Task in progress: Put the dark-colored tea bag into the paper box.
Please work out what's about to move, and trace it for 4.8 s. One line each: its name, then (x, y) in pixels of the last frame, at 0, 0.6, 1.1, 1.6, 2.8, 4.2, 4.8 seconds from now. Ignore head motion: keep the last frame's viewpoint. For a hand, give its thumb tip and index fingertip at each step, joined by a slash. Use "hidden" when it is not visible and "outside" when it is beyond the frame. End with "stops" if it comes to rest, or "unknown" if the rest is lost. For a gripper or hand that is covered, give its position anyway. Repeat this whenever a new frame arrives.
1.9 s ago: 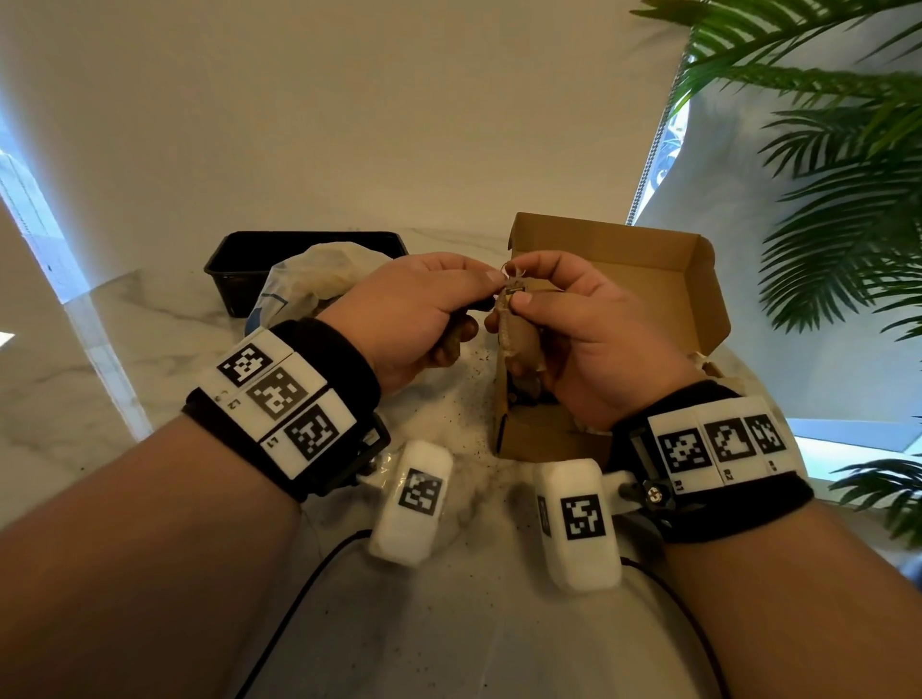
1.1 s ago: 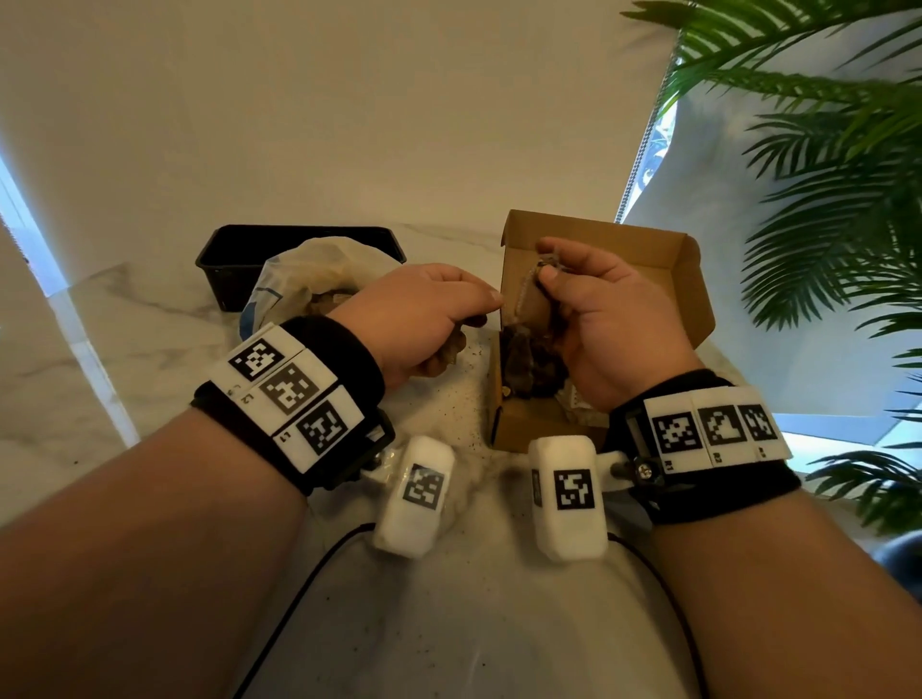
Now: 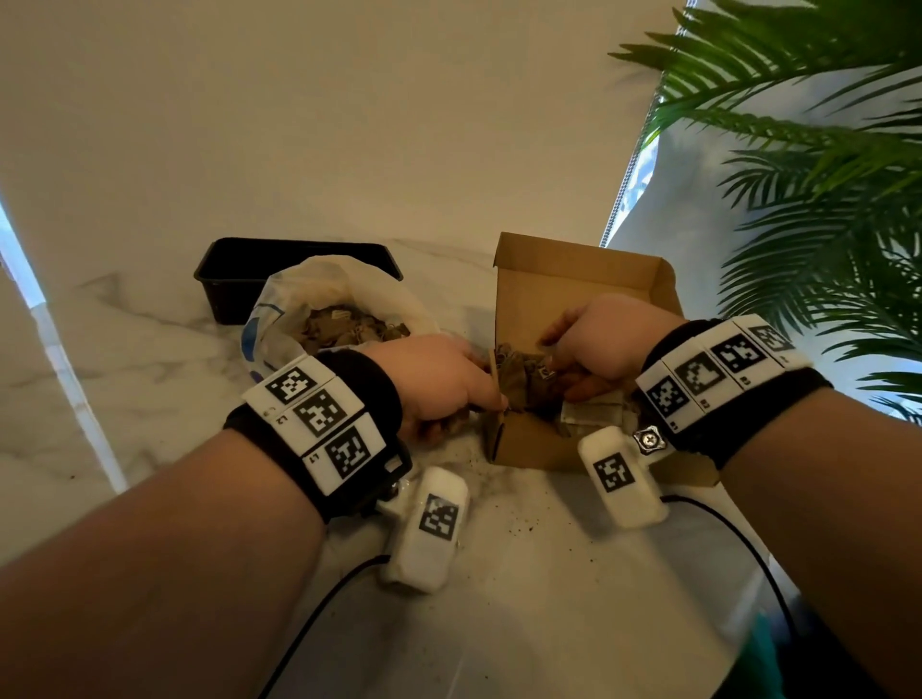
dark brown tea bag: hidden (466, 351) (483, 347) (515, 326) (530, 357) (540, 298) (512, 325)
left hand: (502, 401)/(500, 394) (461, 278)/(502, 320) (472, 266)/(509, 303) (489, 331)/(500, 324) (413, 245)/(420, 235) (482, 312)/(487, 312) (502, 304)/(503, 301)
right hand: (554, 368)/(542, 353) (521, 274)/(516, 282) (477, 324)/(471, 321) (514, 299)/(515, 281) (516, 317)/(477, 313) (552, 278)/(557, 248) (517, 298)/(510, 276)

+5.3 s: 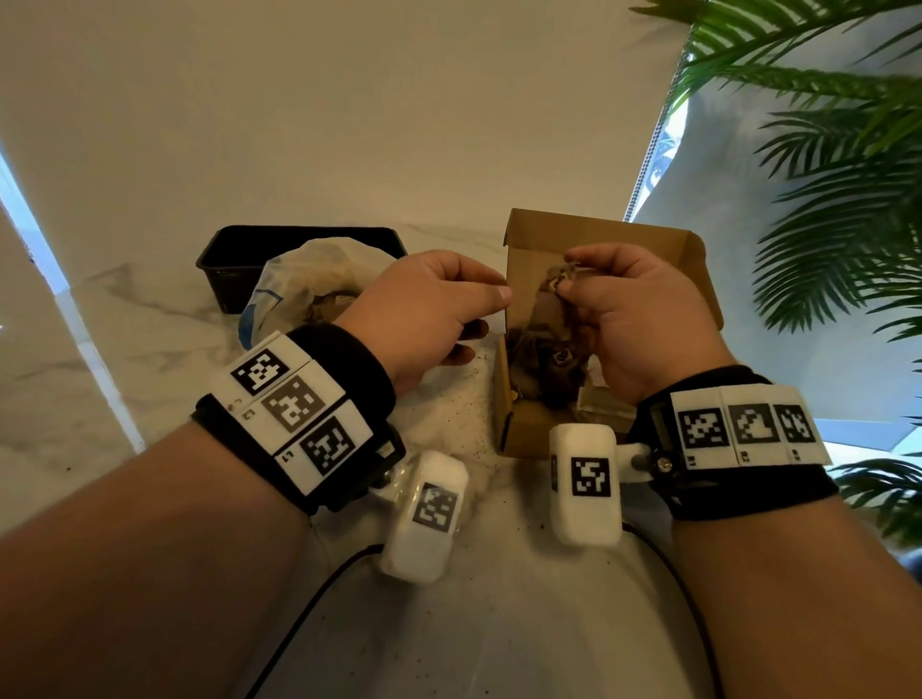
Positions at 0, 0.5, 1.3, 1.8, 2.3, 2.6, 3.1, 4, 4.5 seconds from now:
dark brown tea bag: (549, 307) (528, 361) (522, 355) (525, 354) hidden hidden hidden hidden hidden
white plastic bag with blue print: (314, 288) (314, 288) (314, 288) (314, 288) (314, 288) (325, 315) (311, 321) (350, 320) (353, 314)
left hand: (508, 290)/(506, 285) (517, 386)/(507, 335) (517, 386)/(512, 336) (522, 369)/(520, 345) (378, 195)/(382, 213) (313, 265)/(276, 270) (310, 348)/(300, 348) (328, 335)/(360, 294) (349, 318)/(344, 321)
right hand: (561, 286)/(564, 254) (533, 347)/(518, 330) (514, 357)/(521, 367) (511, 346)/(514, 354) (526, 260)/(515, 287) (439, 291)/(429, 278) (360, 350)/(358, 335) (366, 339)/(365, 311) (375, 328)/(373, 314)

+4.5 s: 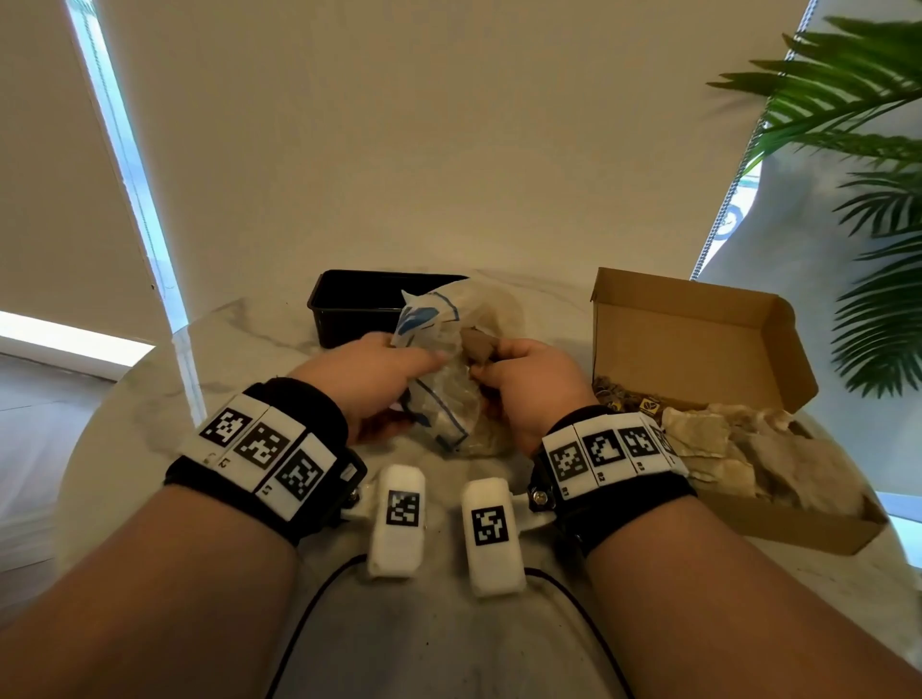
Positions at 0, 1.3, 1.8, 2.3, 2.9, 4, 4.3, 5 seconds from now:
white plastic bag with blue print: (458, 365) (463, 355) (452, 349) (457, 348) (481, 357) stops
bunch of dark tea bags: hidden hidden (480, 350) (521, 295) (648, 266) (575, 377) (560, 366) (551, 365)
dark brown tea bag: hidden hidden hidden hidden hidden hidden (629, 334) (674, 350)
left hand: (443, 364)/(436, 366) (444, 386)/(452, 359) (419, 381)/(435, 366) (431, 339)/(428, 343) (591, 235)/(570, 228) (588, 336)/(610, 346) (573, 322)/(589, 332) (555, 334)/(561, 333)
right hand: (462, 373)/(461, 360) (455, 386)/(444, 354) (473, 359)/(476, 338) (524, 313)/(525, 293) (652, 277)/(629, 254) (610, 365)/(603, 314) (614, 344)/(619, 307) (674, 314)/(652, 304)

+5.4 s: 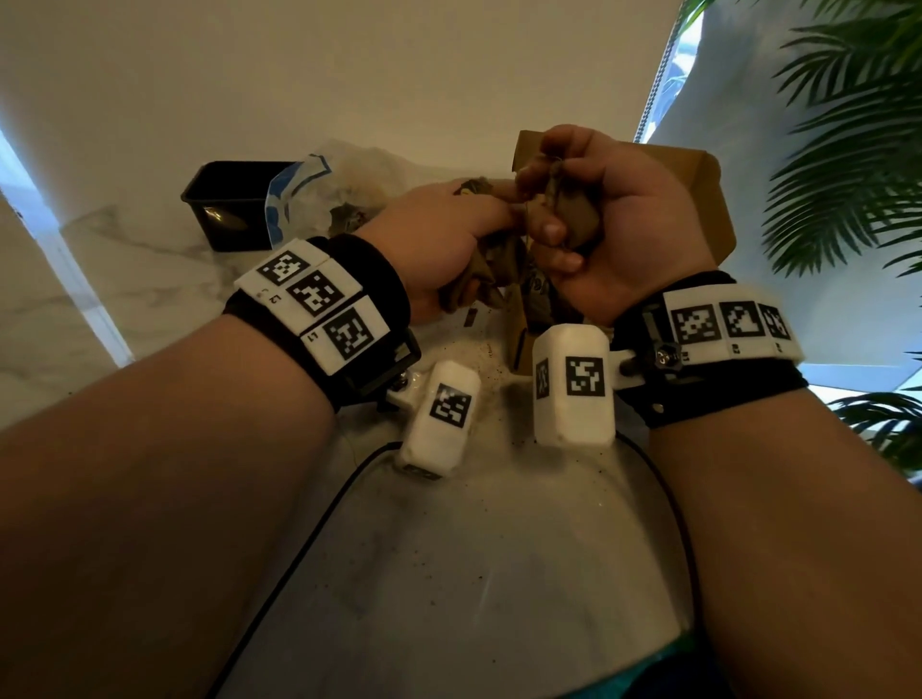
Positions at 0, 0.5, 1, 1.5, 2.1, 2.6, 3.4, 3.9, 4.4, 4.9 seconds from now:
bunch of dark tea bags: (480, 264) (485, 265) (451, 204) (460, 232) (481, 256) (493, 238) (482, 321) (482, 322) (478, 318) (474, 233)
dark brown tea bag: (576, 210) (590, 202) (563, 247) (585, 175) (594, 182) (536, 199) (559, 304) (548, 299) (554, 297) hidden
left hand: (525, 213)/(541, 222) (539, 231)/(549, 236) (462, 140)/(470, 156) (485, 192)/(495, 199) (523, 225)/(524, 221) (528, 191)/(522, 197) (541, 303)/(523, 298) (542, 307)/(526, 299) (536, 276)/(520, 290) (437, 110)/(509, 220)
right hand: (561, 168)/(542, 149) (578, 167)/(564, 141) (534, 199)/(503, 207) (595, 152)/(580, 99) (597, 168)/(595, 132) (530, 188)/(525, 156) (563, 287)/(561, 269) (565, 294)/(560, 275) (570, 270)/(576, 265) (515, 202)/(503, 197)

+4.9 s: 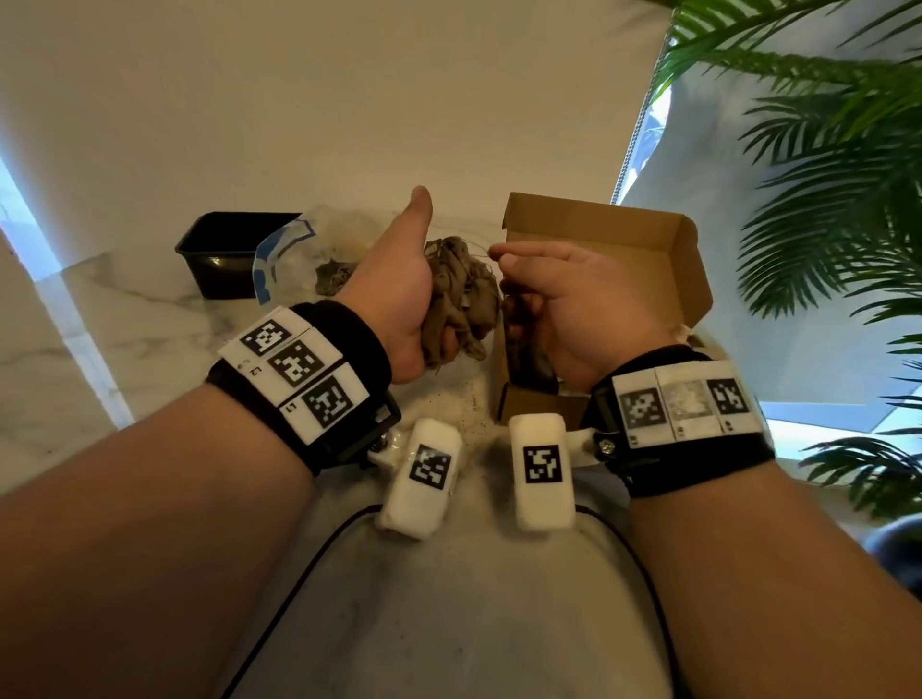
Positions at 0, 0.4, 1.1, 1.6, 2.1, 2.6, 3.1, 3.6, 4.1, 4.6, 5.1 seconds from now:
bunch of dark tea bags: (460, 295) (471, 311) (477, 324) (470, 323) (452, 288) (451, 289) (473, 322) (478, 325) (468, 345) (470, 388) (469, 358)
dark brown tea bag: hidden hidden hidden (549, 273) (572, 284) (583, 275) (568, 264) (529, 289) (589, 309) (545, 346) (540, 343)
left hand: (425, 184)/(493, 284) (452, 199)/(519, 307) (516, 252)/(529, 297) (487, 259)/(501, 282) (459, 229)/(462, 248) (454, 226)/(461, 237) (514, 280)/(512, 290) (522, 273)/(513, 287) (517, 307)/(496, 323) (539, 373)/(509, 359) (508, 300)/(505, 329)
right hand: (498, 266)/(487, 260) (496, 271)/(496, 270) (504, 268)/(493, 267) (568, 252)/(548, 251) (571, 247)/(540, 253) (582, 240)/(540, 233) (576, 241)/(580, 208) (532, 258)/(524, 236) (580, 290)/(590, 264) (543, 343)/(548, 328) (533, 309)/(546, 307)

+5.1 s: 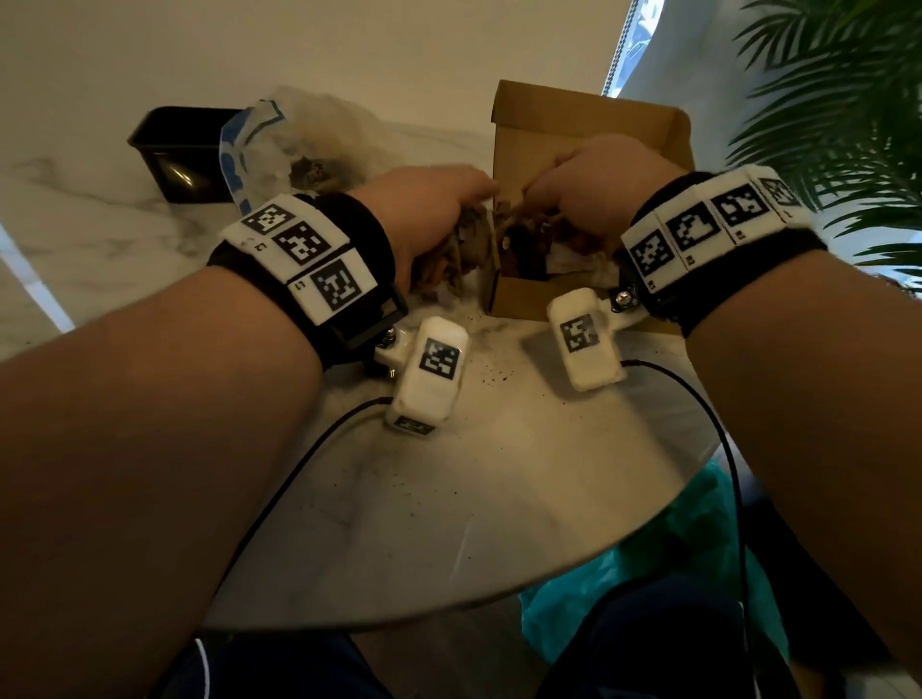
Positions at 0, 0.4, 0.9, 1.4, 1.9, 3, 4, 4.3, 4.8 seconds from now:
bunch of dark tea bags: (454, 252) (456, 200) (461, 206) (462, 223) (456, 218) (437, 198) (427, 213) (441, 242) (441, 207)
dark brown tea bag: hidden hidden hidden (498, 202) (514, 199) (526, 185) (542, 204) (543, 182) (532, 207)
left hand: (493, 188)/(489, 221) (439, 119)/(478, 172) (471, 137)/(505, 163) (483, 155)/(494, 156) (466, 144)/(477, 163) (450, 120)/(466, 152) (462, 139)/(456, 158) (490, 201)/(505, 188) (470, 123)/(473, 128)
right hand: (518, 202)/(530, 204) (507, 170)/(503, 174) (485, 202)/(493, 188) (500, 183)/(508, 183) (520, 192)/(532, 180) (518, 202)/(521, 157) (524, 158)/(549, 176) (540, 146)/(535, 155) (522, 166)/(500, 172)

